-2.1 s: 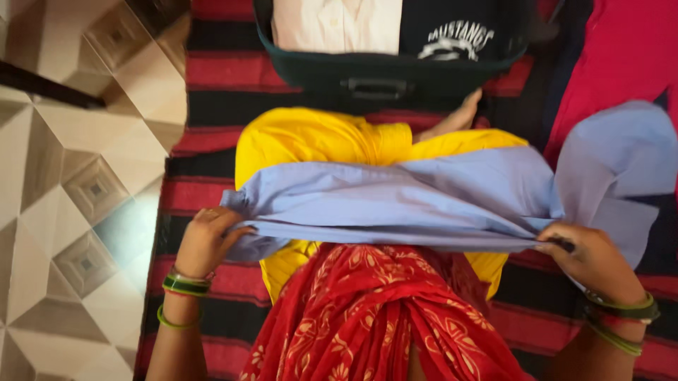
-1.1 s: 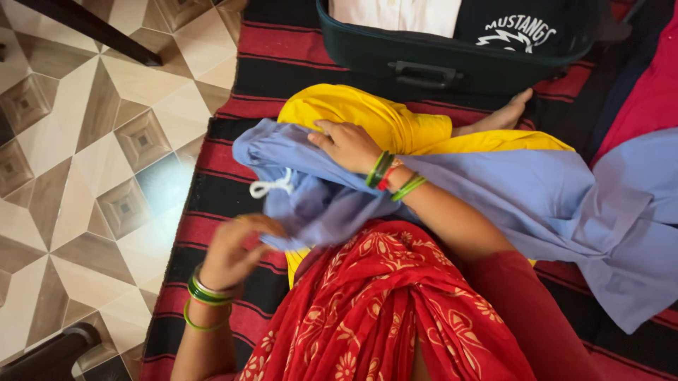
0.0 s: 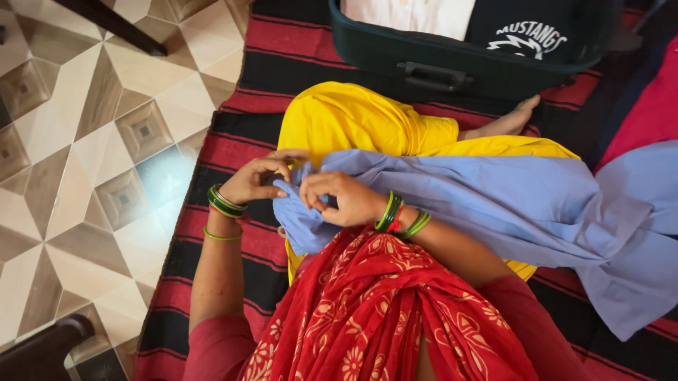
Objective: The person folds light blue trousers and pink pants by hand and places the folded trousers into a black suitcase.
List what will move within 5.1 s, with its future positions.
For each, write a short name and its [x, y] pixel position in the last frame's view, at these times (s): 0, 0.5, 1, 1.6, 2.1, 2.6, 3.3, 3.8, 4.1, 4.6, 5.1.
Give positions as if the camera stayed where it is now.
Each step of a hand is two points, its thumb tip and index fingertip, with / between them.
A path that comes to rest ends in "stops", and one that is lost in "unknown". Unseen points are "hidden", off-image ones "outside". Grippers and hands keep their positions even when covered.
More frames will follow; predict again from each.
light blue trousers: [477, 201] [475, 196] [492, 201] [418, 171] [414, 186] [404, 181] [419, 182] [436, 149] [423, 151] [424, 166] [425, 166]
left hand: [285, 199]/[286, 184] [299, 217]/[298, 201] [321, 214]/[319, 199] [133, 105]/[112, 107] [118, 146]/[106, 153] [127, 86]/[118, 85] [158, 90]/[141, 84] [154, 61]/[156, 60] [175, 46]/[166, 44] [169, 39]/[159, 30] [149, 41]/[152, 40]
right hand: [321, 210]/[326, 204] [326, 193]/[326, 175] [345, 197]/[338, 187] [518, 193]/[523, 183] [534, 192]/[543, 175] [529, 204]/[531, 185] [512, 229]/[502, 212] outside [516, 255]/[520, 244] [603, 237]/[614, 235] [572, 261]/[571, 250]

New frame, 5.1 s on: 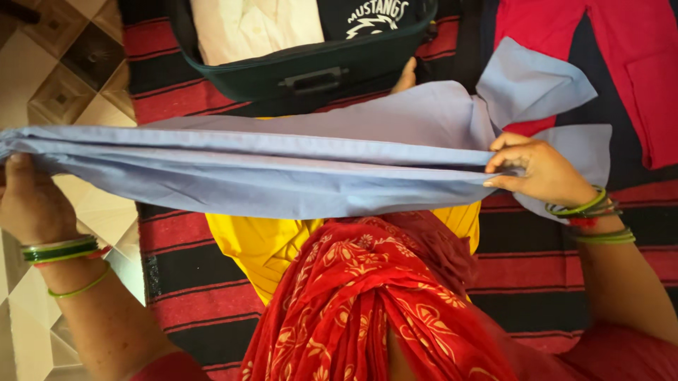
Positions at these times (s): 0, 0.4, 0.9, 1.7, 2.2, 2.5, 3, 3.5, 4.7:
light blue trousers: [328, 159] [333, 163] [334, 160] [334, 147] [362, 11] [356, 53] [321, 103] [346, 145] [380, 132]
left hand: [18, 155]/[19, 152] [33, 158]/[43, 146] [40, 159]/[48, 151] [30, 137]/[33, 128] outside [25, 76]/[11, 57] [16, 209]/[7, 199] [382, 219]/[381, 189] [276, 142]/[266, 143]
right hand: [491, 185]/[486, 176] [471, 209]/[467, 195] [444, 229]/[445, 209] unknown

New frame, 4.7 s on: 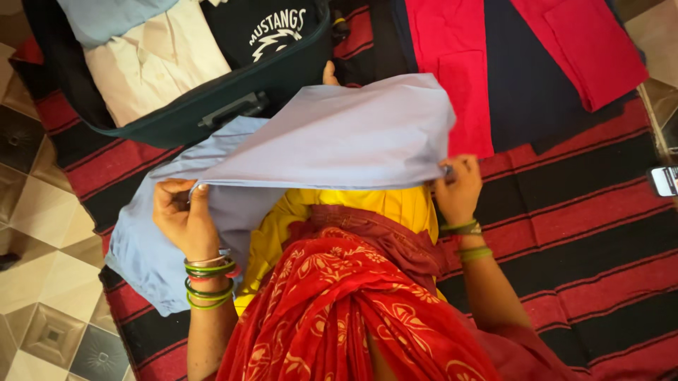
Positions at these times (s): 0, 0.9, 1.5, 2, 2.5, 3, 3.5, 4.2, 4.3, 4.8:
light blue trousers: [302, 148] [282, 157] [279, 159] [264, 156] [287, 133] [306, 137] [351, 140] [329, 168] [329, 166] [280, 141]
left hand: [201, 186]/[189, 190] [124, 213]/[111, 220] [125, 213]/[112, 221] [125, 211]/[111, 221] [107, 223]/[104, 242] [106, 191]/[103, 195] [314, 276]/[324, 260] [184, 294]/[204, 277] [179, 289]/[193, 271] [67, 298]/[54, 307]
right hand: [445, 172]/[445, 162] [438, 185]/[431, 172] [421, 188]/[420, 176] [490, 144]/[479, 142] [570, 48]/[553, 42] outside [628, 28]/[630, 15] [466, 134]/[474, 135] [467, 135]/[481, 132] [502, 24]/outside

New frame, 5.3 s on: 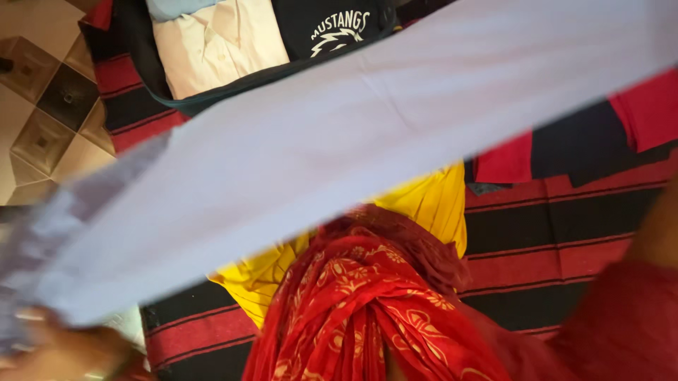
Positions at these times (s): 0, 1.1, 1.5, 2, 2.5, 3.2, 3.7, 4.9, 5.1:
light blue trousers: [339, 143] [371, 167] [358, 166] [341, 163] [367, 185] [371, 178] [369, 183] [353, 169] [359, 172]
left hand: [139, 251]/[96, 261] [153, 175]/[167, 167] [138, 180]/[128, 182] [109, 207]/[88, 213] [137, 257]/[127, 255] [164, 278]/[153, 269] [146, 220]/[161, 216] [167, 204]/[142, 181] [137, 205]/[149, 185]
right hand: [590, 67]/[614, 46] [387, 110]/[381, 94] [387, 101]/[384, 93] [457, 76]/[470, 70] [466, 143]/[466, 132] [495, 140]/[480, 133] [423, 122]/[425, 107] [399, 148]/[407, 114] [401, 152]/[408, 117]

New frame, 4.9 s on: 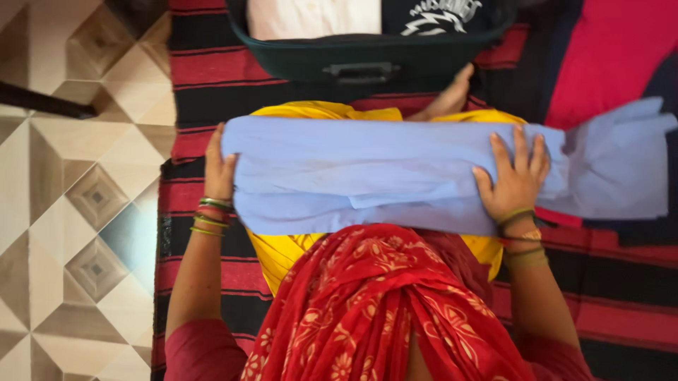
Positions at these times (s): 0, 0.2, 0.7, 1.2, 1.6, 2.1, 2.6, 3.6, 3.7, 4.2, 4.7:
light blue trousers: [424, 175] [425, 180] [432, 184] [413, 186] [417, 182] [429, 188] [427, 193] [423, 187] [443, 184] [423, 178] [439, 192]
left hand: [238, 154]/[221, 126] [209, 147]/[221, 132] [219, 178]/[218, 155] [161, 187]/[121, 170] [164, 175]/[120, 158] [174, 178]/[134, 162] [180, 174]/[142, 159] [287, 153]/[265, 123] [380, 181]/[387, 146] [478, 226]/[519, 197] [491, 213]/[515, 180]
right hand: [474, 169]/[493, 138] [474, 173]/[493, 142] [474, 180]/[494, 149] [633, 144]/[660, 133] [669, 141]/outside outside outside outside outside [666, 184]/outside outside

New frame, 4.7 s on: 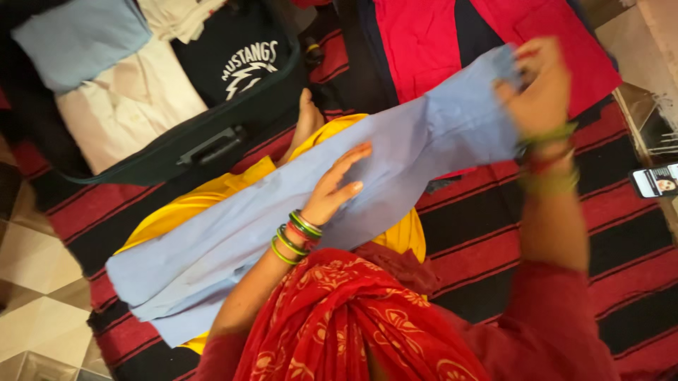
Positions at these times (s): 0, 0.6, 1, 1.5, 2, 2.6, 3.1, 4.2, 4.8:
light blue trousers: [323, 196] [275, 223] [271, 225] [268, 220] [269, 220] [271, 220] [280, 212] [265, 225] [288, 209]
left hand: [363, 191]/[370, 154] [349, 170]/[356, 163] [390, 193]/[388, 191] [285, 203]/[265, 183] [296, 208]/[287, 186] [299, 224]/[280, 181] [317, 228]/[280, 179] [332, 211]/[289, 174] [337, 213]/[293, 169]
right hand: [501, 83]/[519, 60] [390, 180]/[388, 164] [403, 113]/[404, 122] [400, 92]/[383, 103] [393, 101]/[397, 89] [376, 134]/[372, 115] [421, 152]/[418, 160] [375, 122]/[380, 107] [439, 107]/[444, 107]

